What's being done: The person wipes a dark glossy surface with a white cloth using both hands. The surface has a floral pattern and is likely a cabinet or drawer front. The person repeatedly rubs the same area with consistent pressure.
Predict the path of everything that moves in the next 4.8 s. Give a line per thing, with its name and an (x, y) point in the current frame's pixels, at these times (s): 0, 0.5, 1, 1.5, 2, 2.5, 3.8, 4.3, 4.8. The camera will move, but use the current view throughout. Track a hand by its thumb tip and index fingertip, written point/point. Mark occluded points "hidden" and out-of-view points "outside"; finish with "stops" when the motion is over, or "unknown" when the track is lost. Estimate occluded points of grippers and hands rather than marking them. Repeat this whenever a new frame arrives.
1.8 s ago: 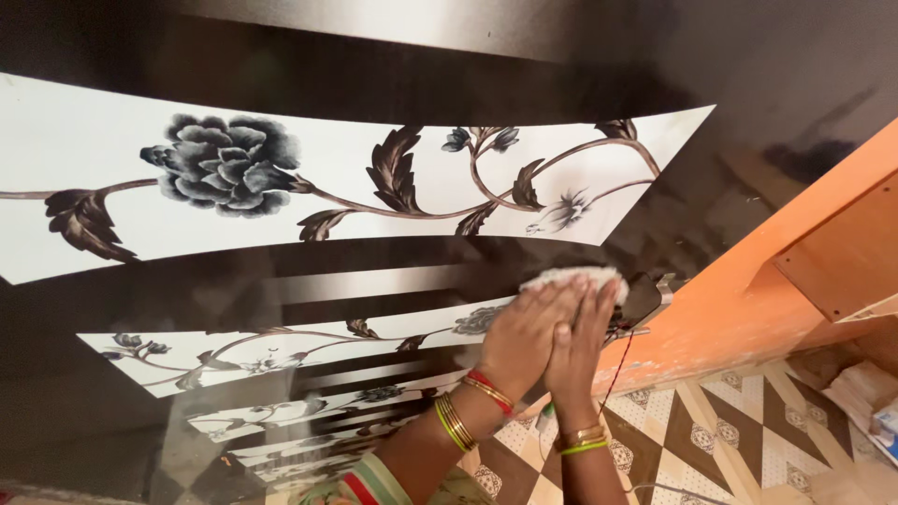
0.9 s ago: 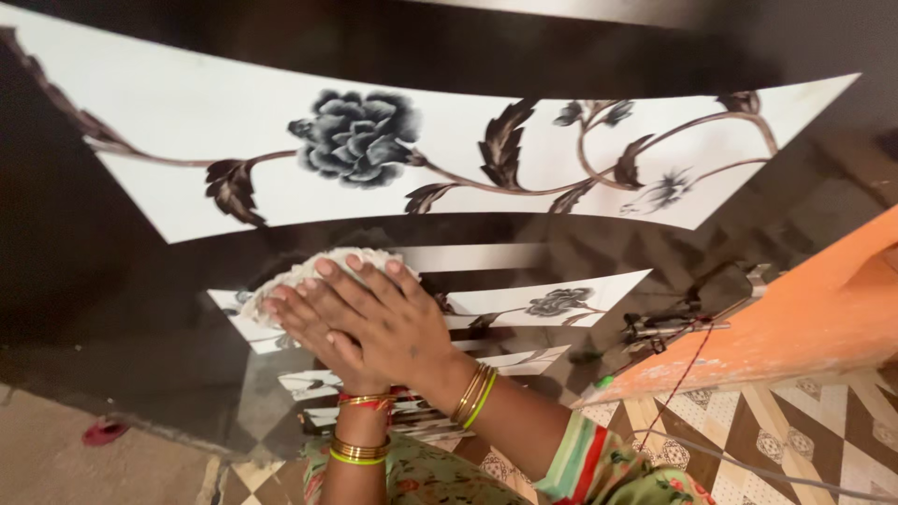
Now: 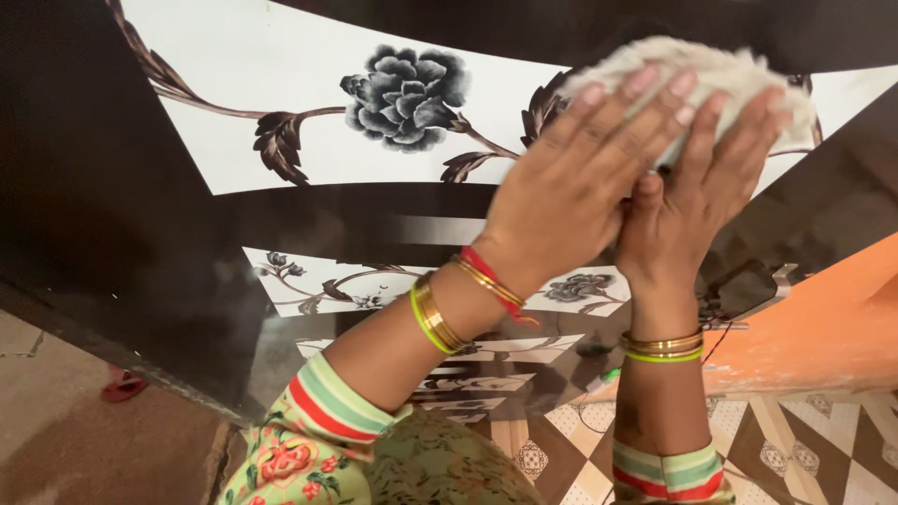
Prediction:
white cloth: (685, 98) (630, 264) (818, 62) (723, 178) (654, 254) outside (767, 50) (545, 246) outside
left hand: (633, 169)/(682, 95) (593, 300)/(628, 256) (718, 164)/(803, 70) (659, 253)/(728, 183) (596, 291)/(661, 261) (879, 174)/outside (670, 169)/(758, 46) (525, 290)/(546, 239) (659, 106)/outside
right hand: (645, 176)/(713, 108) (595, 302)/(642, 259) (760, 155)/(844, 60) (648, 246)/(725, 194) (615, 295)/(659, 253) outside (695, 134)/(791, 44) (522, 290)/(562, 235) (707, 57)/outside

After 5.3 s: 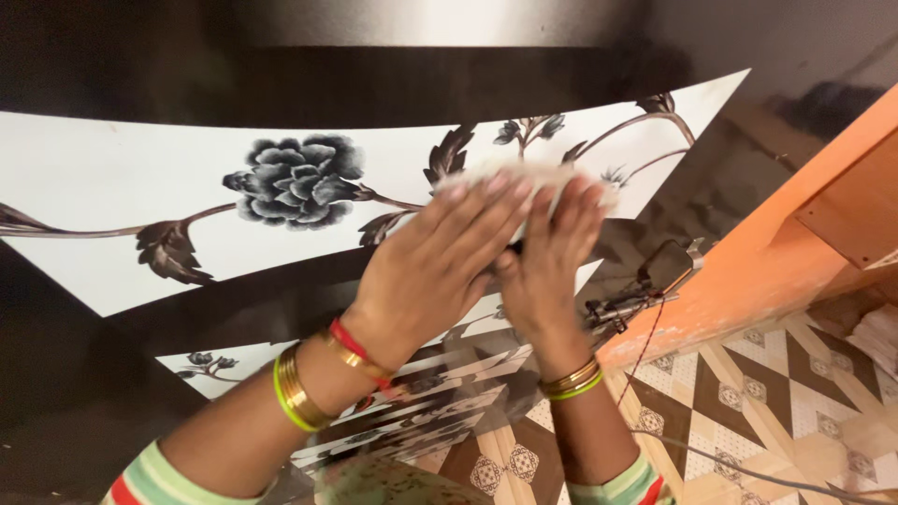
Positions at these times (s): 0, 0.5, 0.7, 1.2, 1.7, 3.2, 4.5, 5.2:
white cloth: (530, 194) (480, 271) (472, 149) (399, 84) (414, 294) (573, 214) (478, 309) (314, 364)
left hand: (494, 263)/(521, 194) (450, 325)/(473, 268) (454, 256)/(465, 166) (397, 197)/(392, 92) (418, 350)/(401, 298) (569, 269)/(570, 218) (478, 346)/(477, 302) (330, 396)/(293, 365)
right hand: (499, 254)/(547, 188) (461, 318)/(487, 259) (467, 231)/(496, 146) (387, 201)/(423, 77) (408, 342)/(414, 286) (558, 260)/(577, 204) (480, 349)/(494, 293) (308, 419)/(305, 364)

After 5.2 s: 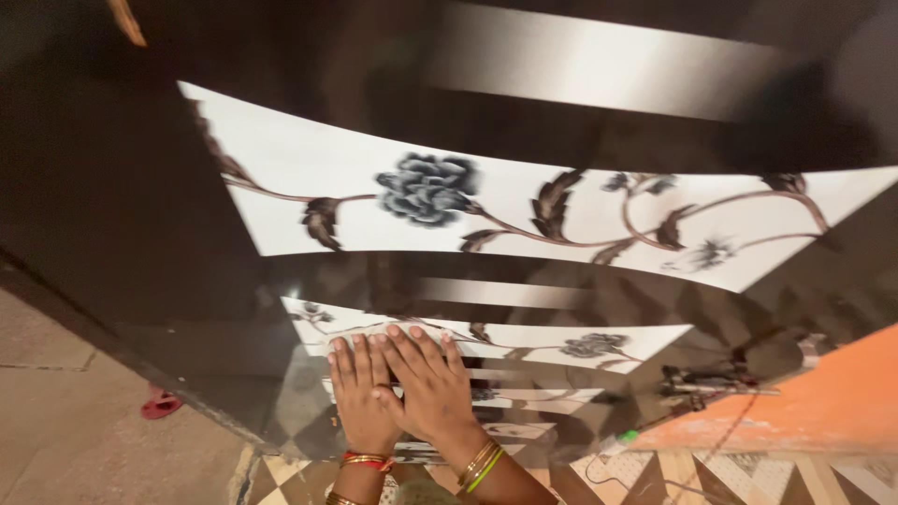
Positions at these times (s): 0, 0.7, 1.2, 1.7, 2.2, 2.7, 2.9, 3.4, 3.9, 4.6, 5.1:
white cloth: (390, 341) (627, 336) (636, 323) (538, 315) (435, 312) (600, 308) (670, 306) (737, 274) (590, 291) outside outside
left hand: (395, 374)/(373, 337) (606, 376)/(621, 334) (613, 361)/(632, 321) (514, 349)/(524, 311) (440, 346)/(424, 311) (590, 346)/(599, 303) (653, 343)/(670, 300) (702, 314)/(745, 270) (557, 327)/(593, 287) unknown
right hand: (374, 386)/(385, 338) (613, 373)/(641, 332) (609, 362)/(645, 315) (505, 355)/(542, 305) (427, 361)/(436, 306) (585, 342)/(604, 298) (651, 341)/(676, 299) (699, 317)/(756, 268) (551, 333)/(615, 288) outside outside

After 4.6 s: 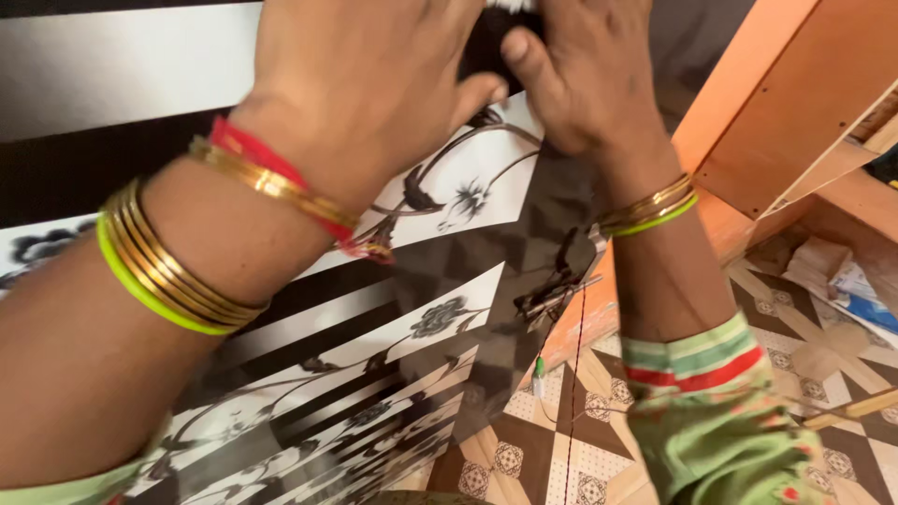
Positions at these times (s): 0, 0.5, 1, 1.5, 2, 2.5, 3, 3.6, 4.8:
white cloth: (511, 4) (506, 7) (501, 10) (465, 214) (431, 286) (385, 51) (364, 187) (413, 341) (343, 359)
right hand: (515, 42)/outside (537, 44)/(536, 19) (494, 129)/(507, 68) (451, 278)/(458, 226) (431, 330)/(448, 270) (375, 150)/(394, 57) (369, 246)/(381, 173) (415, 374)/(421, 330) (348, 398)/(351, 340)

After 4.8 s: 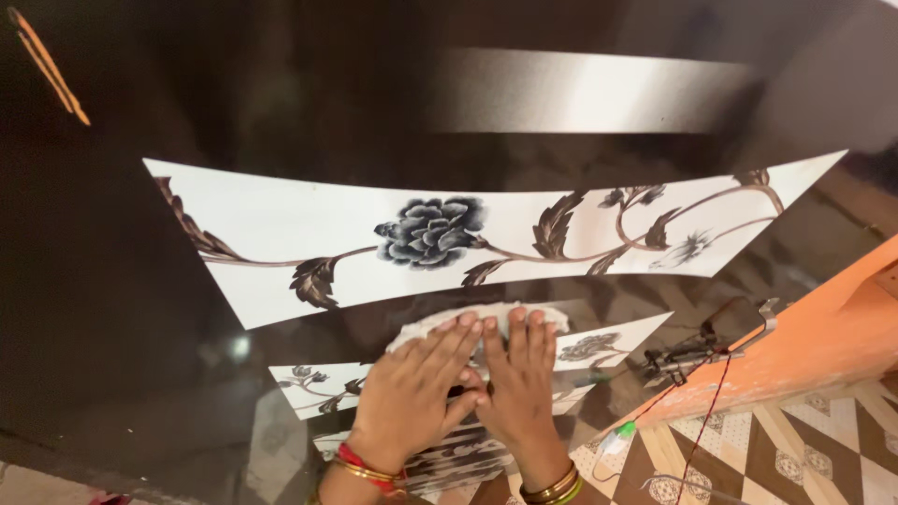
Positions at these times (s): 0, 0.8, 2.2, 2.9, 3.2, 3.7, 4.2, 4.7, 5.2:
white cloth: (478, 330) (463, 142) (613, 90) (653, 265) (603, 331) (750, 160) (645, 141) (365, 220) (432, 273)
left hand: (485, 392)/(471, 319) (476, 249)/(440, 145) (645, 187)/(593, 83) (668, 321)/(674, 258) (618, 380)/(612, 319) (791, 260)/(794, 150) (671, 242)/(671, 125) (410, 295)/(336, 221) (470, 335)/(413, 268)
right hand: (465, 365)/(490, 316) (444, 226)/(472, 135) (577, 167)/(616, 75) (619, 294)/(664, 254) (571, 353)/(618, 323) (696, 205)/(771, 168) (575, 203)/(659, 155) (363, 280)/(354, 218) (432, 320)/(434, 266)

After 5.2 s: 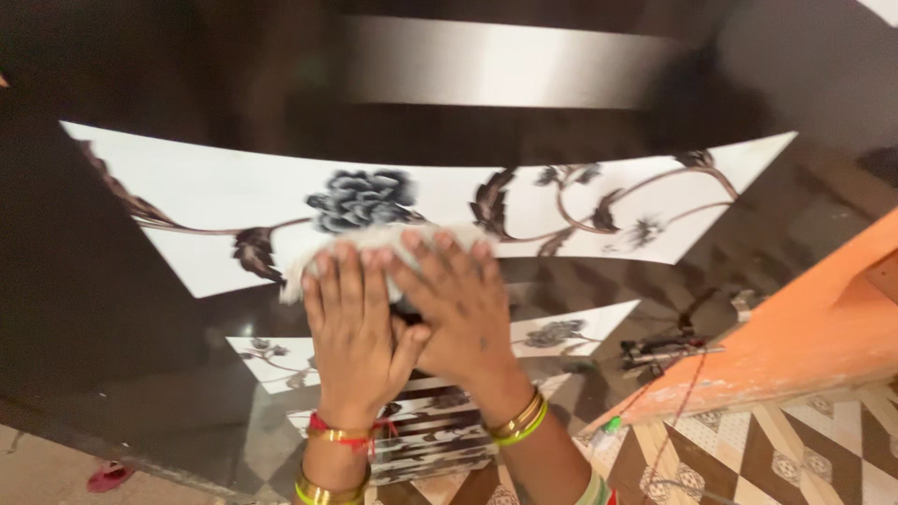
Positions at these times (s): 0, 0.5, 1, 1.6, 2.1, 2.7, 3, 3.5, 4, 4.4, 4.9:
white cloth: (390, 258) (639, 225) (578, 327) (430, 214) (371, 313) (599, 294) (606, 304) (422, 260) (376, 330) (557, 302) (570, 330)
left hand: (428, 321)/(372, 253) (654, 294)/(646, 212) (598, 383)/(599, 320) (463, 279)/(412, 206) (413, 354)/(348, 309) (615, 350)/(609, 284) (624, 359)/(625, 294) (440, 318)/(411, 259) (416, 371)/(362, 328) (573, 357)/(556, 297) (596, 391)/(594, 328)
right hand: (391, 305)/(389, 251) (599, 256)/(652, 212) (545, 356)/(602, 326) (405, 284)/(433, 211) (386, 350)/(370, 311) (565, 325)/(607, 288) (570, 330)/(625, 299) (400, 309)/(432, 260) (398, 365)/(381, 328) (535, 339)/(564, 299) (528, 360)/(563, 330)

